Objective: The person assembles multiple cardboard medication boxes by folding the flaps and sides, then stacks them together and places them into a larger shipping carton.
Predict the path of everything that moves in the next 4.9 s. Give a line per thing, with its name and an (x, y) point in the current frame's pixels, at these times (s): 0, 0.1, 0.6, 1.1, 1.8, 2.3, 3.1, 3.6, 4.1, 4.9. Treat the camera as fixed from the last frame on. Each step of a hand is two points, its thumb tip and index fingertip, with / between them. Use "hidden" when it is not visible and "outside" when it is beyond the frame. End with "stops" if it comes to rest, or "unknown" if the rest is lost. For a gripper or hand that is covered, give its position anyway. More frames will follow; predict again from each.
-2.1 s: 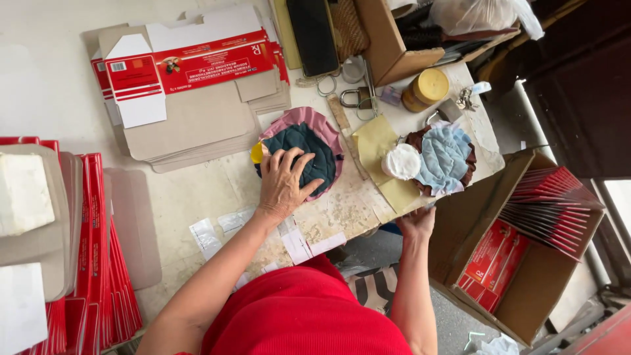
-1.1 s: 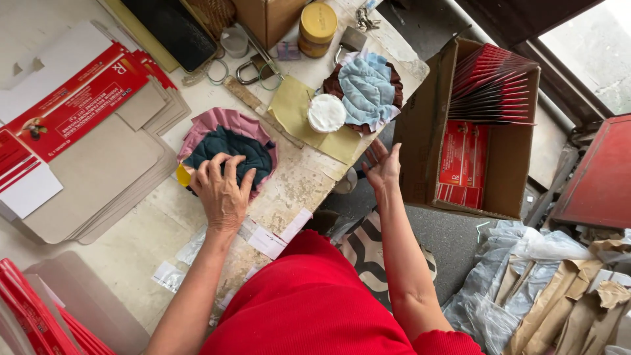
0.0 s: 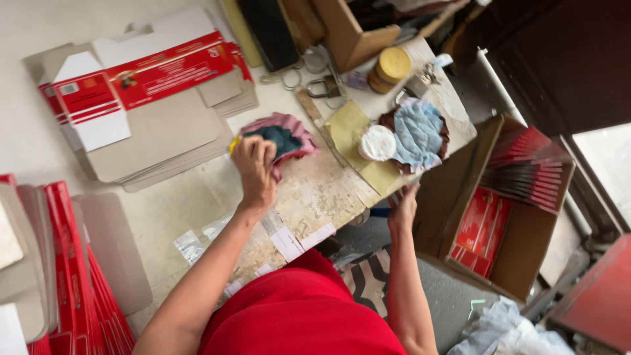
dark green and pink cloth pad: (276, 140) (275, 127) (229, 119) stops
stack of flat red medication boxes: hidden hidden outside outside outside outside outside outside outside (161, 227)
left hand: (274, 147)/(273, 149) (273, 134)/(266, 135) (253, 267)/(256, 242) outside outside outside outside outside outside (54, 314)/(10, 319)
right hand: (417, 185)/(406, 178) (429, 195)/(417, 184) (287, 157)/(294, 125) outside outside outside outside outside outside (210, 179)/(231, 97)

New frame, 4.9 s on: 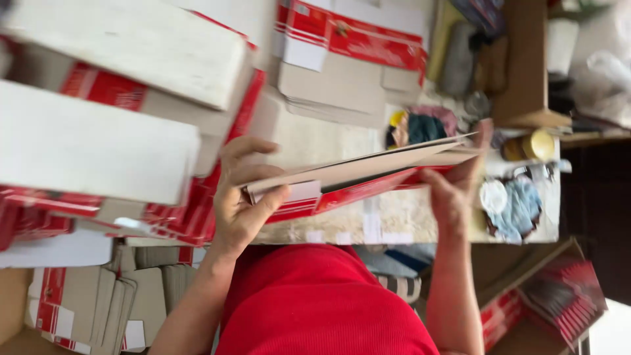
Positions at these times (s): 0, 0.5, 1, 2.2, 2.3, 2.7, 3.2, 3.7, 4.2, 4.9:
stack of flat red medication boxes: (355, 177) (364, 187) (344, 178) (342, 164) (337, 166) (336, 168) (330, 168) (329, 165) (323, 169) (340, 147)
left hand: (293, 192)/(279, 174) (274, 149)/(287, 127) (266, 164)/(279, 147) (265, 178)/(262, 152) (260, 180)/(258, 156) (249, 190)/(252, 168) (241, 193)/(251, 174) (262, 217)/(257, 196) (250, 231)/(245, 219) (220, 195)/(212, 162)
right hand: (420, 171)/(482, 124) (440, 178)/(440, 150) (422, 192)/(448, 171) (432, 187)/(435, 170) (429, 191)/(433, 176) (425, 194)/(434, 177) (420, 200)/(435, 182) (411, 207)/(428, 184) (413, 214)/(427, 186) (453, 123)/(468, 105)

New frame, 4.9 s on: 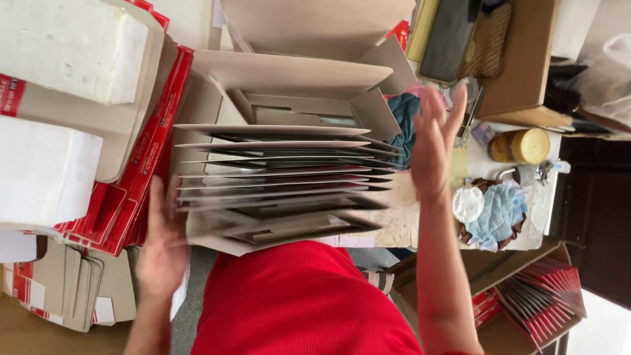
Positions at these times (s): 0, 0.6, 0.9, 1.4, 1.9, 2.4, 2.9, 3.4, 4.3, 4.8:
stack of flat red medication boxes: (291, 158) (263, 236) (266, 210) (285, 217) (304, 199) (442, 252) outside outside (442, 295) (423, 287)
left hand: (146, 229)/(151, 174) (224, 250)/(167, 183) (213, 233)/(210, 210) (251, 208)/(240, 174) (259, 182)/(250, 156) (395, 256)/(392, 249) outside outside (474, 274)/(489, 274) (463, 251)/(482, 247)
right hand: (437, 114)/(462, 85) (308, 233)/(274, 206) (369, 209)/(340, 190) (412, 245)/(389, 210) (363, 273)/(406, 246) outside/(524, 338) outside outside (459, 300)/(491, 310) (408, 245)/(414, 237)

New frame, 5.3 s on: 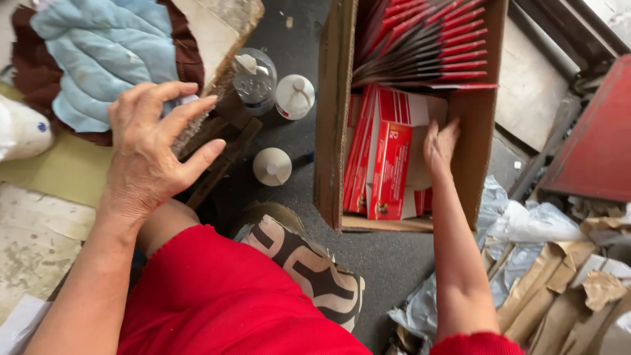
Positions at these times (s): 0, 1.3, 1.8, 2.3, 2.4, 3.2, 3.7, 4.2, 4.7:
stack of flat red medication boxes: (392, 156) (405, 157) (401, 159) (397, 159) (394, 161) (386, 155) (400, 162) (381, 201) (381, 201)
left hand: (220, 144)/(211, 105) (341, 194)/(334, 140) (337, 194)/(333, 139) (333, 192)/(330, 138) (332, 193)/(330, 138) (328, 193)/(324, 139) (333, 194)/(328, 142) (334, 224)/(321, 181) outside
right hand: (428, 122)/(451, 113) (346, 140)/(339, 117) (346, 141)/(338, 122) (336, 143)/(337, 121) (332, 136)/(334, 116) (344, 126)/(335, 111) (346, 197)/(342, 195) (381, 166)/(377, 148) (75, 338)/(31, 286)

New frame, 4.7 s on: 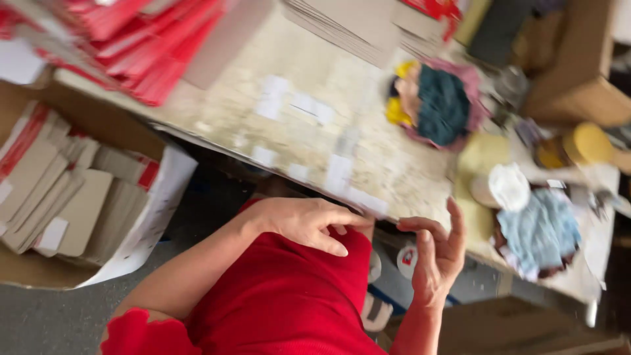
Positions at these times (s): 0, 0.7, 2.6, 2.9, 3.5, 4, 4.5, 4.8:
stack of flat red medication boxes: hidden hidden hidden (360, 21) outside (309, 81) (299, 80) (304, 68)
right hand: (424, 231)/(453, 202) (350, 153)/(361, 129) (418, 65)/(573, 36) (356, 65)/(459, 21) (481, 59)/(477, 42) (448, 95)/(453, 86) (400, 101)/(419, 80) (409, 90)/(431, 70)

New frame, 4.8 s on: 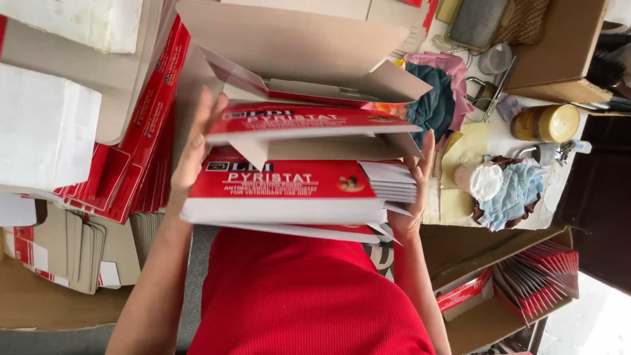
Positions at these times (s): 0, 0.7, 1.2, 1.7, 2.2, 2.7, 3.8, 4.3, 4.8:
stack of flat red medication boxes: (301, 153) (297, 153) (300, 145) (303, 145) (301, 143) (304, 137) (302, 84) (306, 159) (327, 166)
left hand: (199, 138)/(210, 99) (196, 160)/(202, 136) (191, 151)/(208, 127) (228, 160)/(216, 132) (206, 171)/(208, 139) (183, 174)/(207, 143) (247, 90)/(200, 50) (249, 148)/(213, 72) (271, 153)/(268, 142)
right hand: (412, 170)/(431, 135) (414, 176)/(426, 149) (413, 171)/(425, 146) (415, 172)/(427, 149) (418, 177)/(428, 153) (412, 190)/(428, 163) (402, 28)/(434, 12) (430, 174)/(451, 122) (452, 252)/(444, 194)

